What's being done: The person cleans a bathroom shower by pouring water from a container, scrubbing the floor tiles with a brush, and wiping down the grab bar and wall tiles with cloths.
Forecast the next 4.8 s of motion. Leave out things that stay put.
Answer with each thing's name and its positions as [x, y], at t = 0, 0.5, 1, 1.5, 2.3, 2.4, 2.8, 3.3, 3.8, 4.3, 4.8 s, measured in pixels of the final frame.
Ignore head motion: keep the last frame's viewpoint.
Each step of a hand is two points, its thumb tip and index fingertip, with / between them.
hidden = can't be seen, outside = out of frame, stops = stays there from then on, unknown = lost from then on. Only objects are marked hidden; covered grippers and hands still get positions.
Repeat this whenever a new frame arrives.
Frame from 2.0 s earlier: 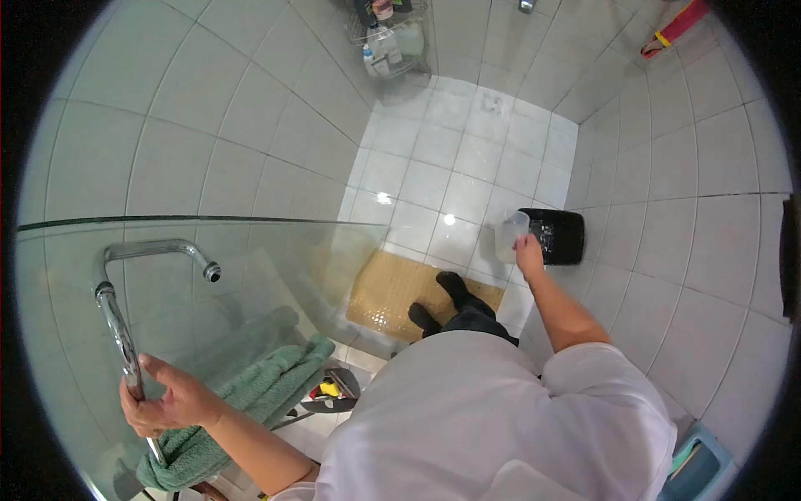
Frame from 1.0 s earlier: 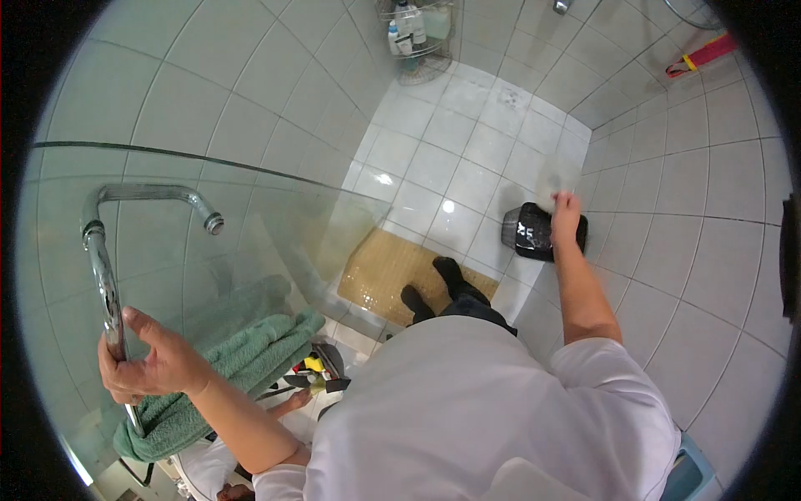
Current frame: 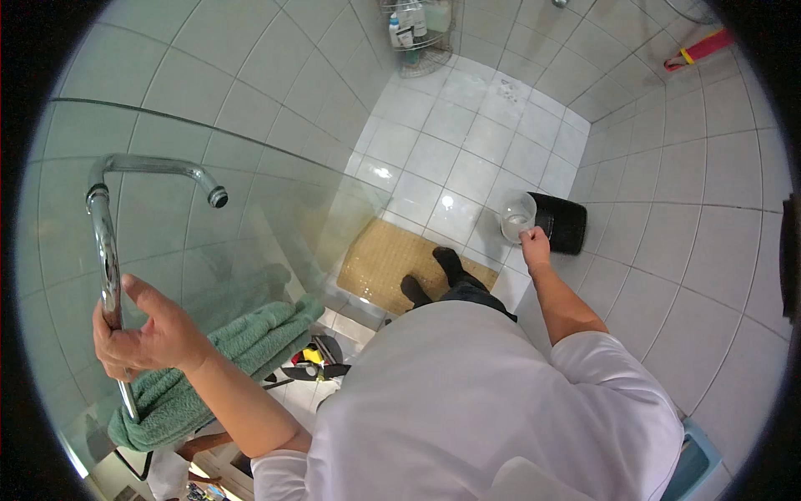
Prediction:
clear plastic measuring jug: [518, 217] [519, 217] [513, 220] [517, 221] [577, 73] [593, 67] [570, 151] [539, 220] [546, 153] [576, 85] [546, 218]
right hand: [522, 228]/[527, 236] [523, 232]/[529, 238] [519, 234]/[525, 240] [520, 233]/[526, 240] [584, 84]/[582, 87] [596, 81]/[591, 82] [578, 163]/[573, 165] [546, 226]/[543, 232] [551, 153]/[553, 155] [587, 98]/[584, 99] [554, 210]/[553, 214]

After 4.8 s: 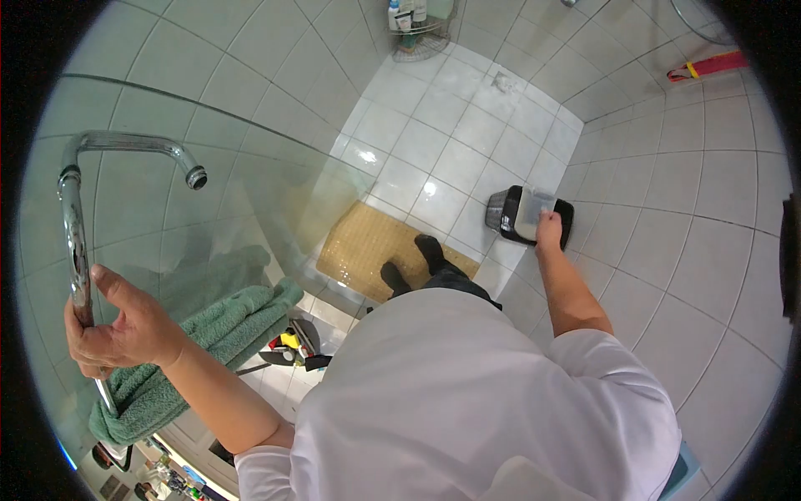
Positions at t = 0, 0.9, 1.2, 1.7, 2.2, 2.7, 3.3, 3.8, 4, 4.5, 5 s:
clear plastic measuring jug: [534, 214] [574, 107] [553, 176] [531, 222] [521, 217] [590, 119] [563, 184] [571, 140] [613, 87] [553, 194] [533, 259]
right hand: [543, 206]/[542, 210] [580, 120]/[578, 120] [555, 183]/[553, 185] [539, 228]/[537, 232] [531, 220]/[530, 224] [603, 109]/[600, 116] [574, 186]/[569, 191] [576, 146]/[575, 146] [615, 97]/[613, 99] [561, 202]/[558, 203] [535, 269]/[535, 269]

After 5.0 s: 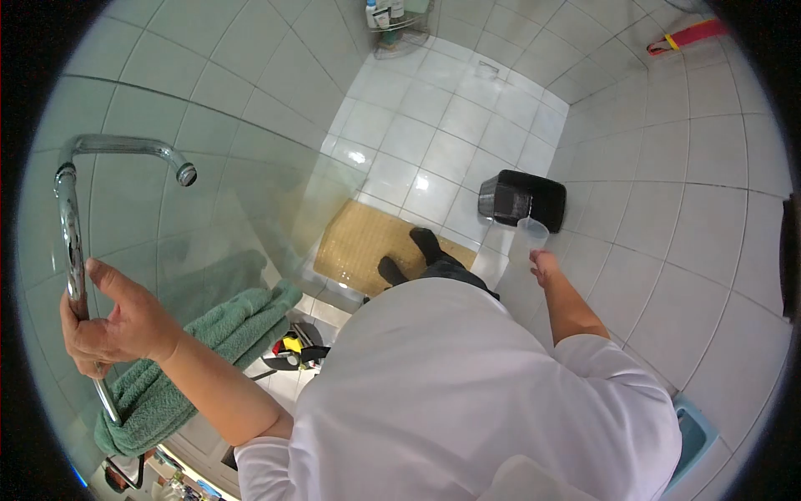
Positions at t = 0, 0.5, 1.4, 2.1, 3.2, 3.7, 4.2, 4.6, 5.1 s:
clear plastic measuring jug: [528, 240] [524, 216] [479, 202] [376, 144] [455, 194] [527, 92] [498, 229] [513, 136] [523, 202]
left hand: [87, 252]/[69, 289] [91, 253]/[68, 285] [98, 199]/[71, 216] [92, 191]/[72, 220] [96, 184]/[78, 221] [92, 189]/[70, 220] [92, 186]/[69, 221] [95, 184]/[69, 225] [92, 188]/[62, 225]
right hand: [531, 250]/[531, 250] [530, 226]/[531, 227] [488, 211]/[492, 212] [383, 114]/[381, 119] [463, 176]/[469, 180] [533, 96]/[537, 101] [506, 208]/[509, 212] [525, 117]/[535, 125] [541, 201]/[542, 202]

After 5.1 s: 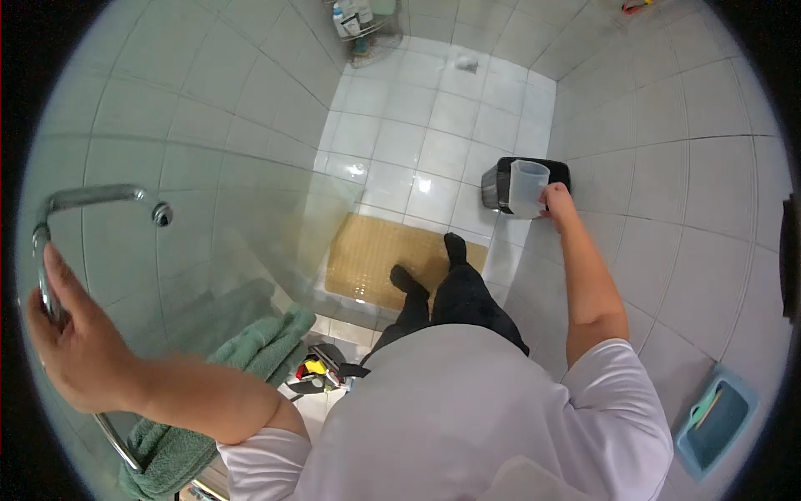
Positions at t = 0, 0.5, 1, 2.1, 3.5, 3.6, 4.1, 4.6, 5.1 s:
clear plastic measuring jug: [527, 188] [520, 183] [528, 187] [514, 195] [462, 233] [459, 218] [461, 203] [458, 150] [524, 157]
left hand: [67, 247]/[48, 286] [183, 209]/[142, 202] [436, 266]/[433, 255] [415, 270]/[412, 266] [385, 302]/[382, 299] [383, 303]/[380, 301] [395, 282]/[392, 281] [421, 231]/[419, 228] [459, 215]/[454, 209]
right hand: [545, 183]/[546, 185] [526, 185]/[527, 186] [524, 192]/[526, 193] [526, 212]/[524, 217] [466, 240]/[469, 240] [463, 228]/[465, 229] [464, 215]/[463, 218] [462, 157]/[462, 158] [540, 167]/[538, 167]

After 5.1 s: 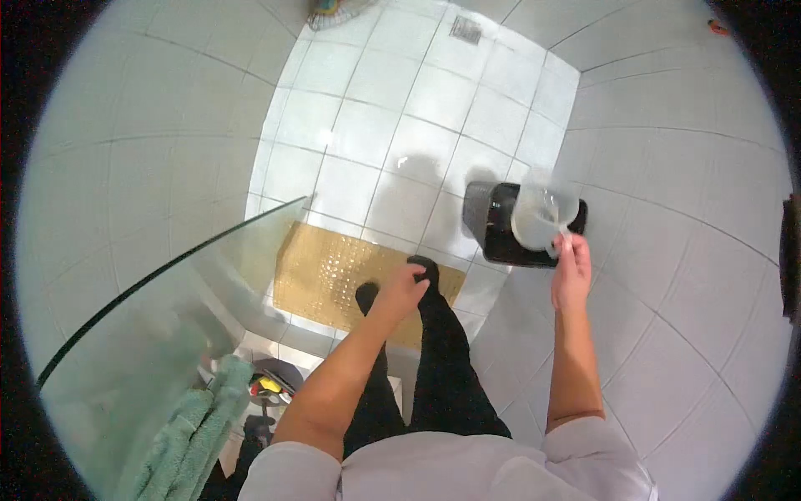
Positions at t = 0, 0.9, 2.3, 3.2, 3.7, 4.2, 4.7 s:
clear plastic measuring jug: [544, 213] [677, 171] [559, 254] [592, 331] [619, 178] [558, 284] [552, 236]
left hand: [427, 280]/[421, 265] [403, 310]/[401, 299] [348, 336]/[350, 324] [349, 331]/[352, 320] [403, 309]/[401, 302] [503, 232]/[482, 217] [498, 231]/[493, 222]
right hand: [567, 238]/[563, 234] [705, 198]/[692, 192] [586, 223]/[582, 233] [615, 323]/[605, 327] [640, 165]/[637, 175] [575, 303]/[571, 306] [549, 249]/[554, 247]

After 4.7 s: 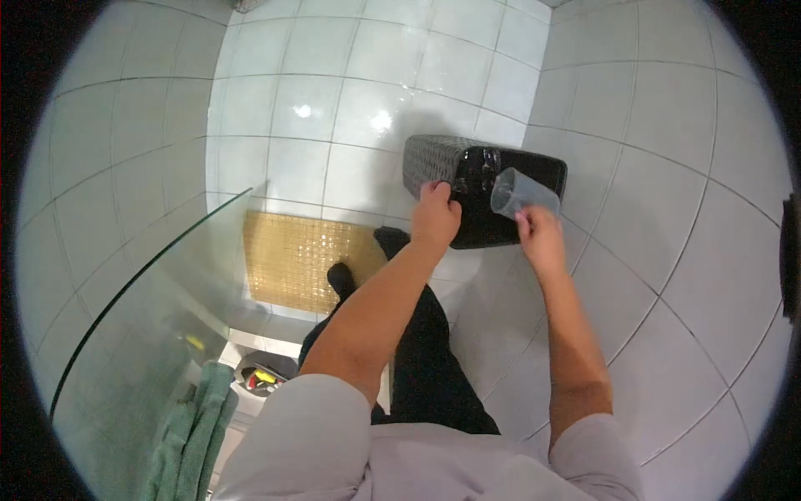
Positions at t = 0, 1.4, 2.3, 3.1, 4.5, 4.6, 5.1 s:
clear plastic measuring jug: [523, 198] [581, 208] [576, 285] [605, 139] [586, 248] [586, 189] [328, 432]
black rectangular plastic bin: [488, 192] [311, 342] [301, 351] [285, 376] [263, 405] [262, 411] [270, 433]
left hand: [452, 197]/[445, 187] [268, 330]/[262, 325] [256, 339]/[250, 337] [252, 366]/[245, 361] [236, 389]/[230, 389] [237, 394]/[232, 395] [238, 400]/[230, 403]
right hand: [520, 214]/[527, 211] [623, 196]/[617, 210] [600, 297]/[596, 296] [636, 186]/[630, 178] [599, 250]/[596, 262] [601, 187]/[603, 200] [360, 466]/[388, 430]

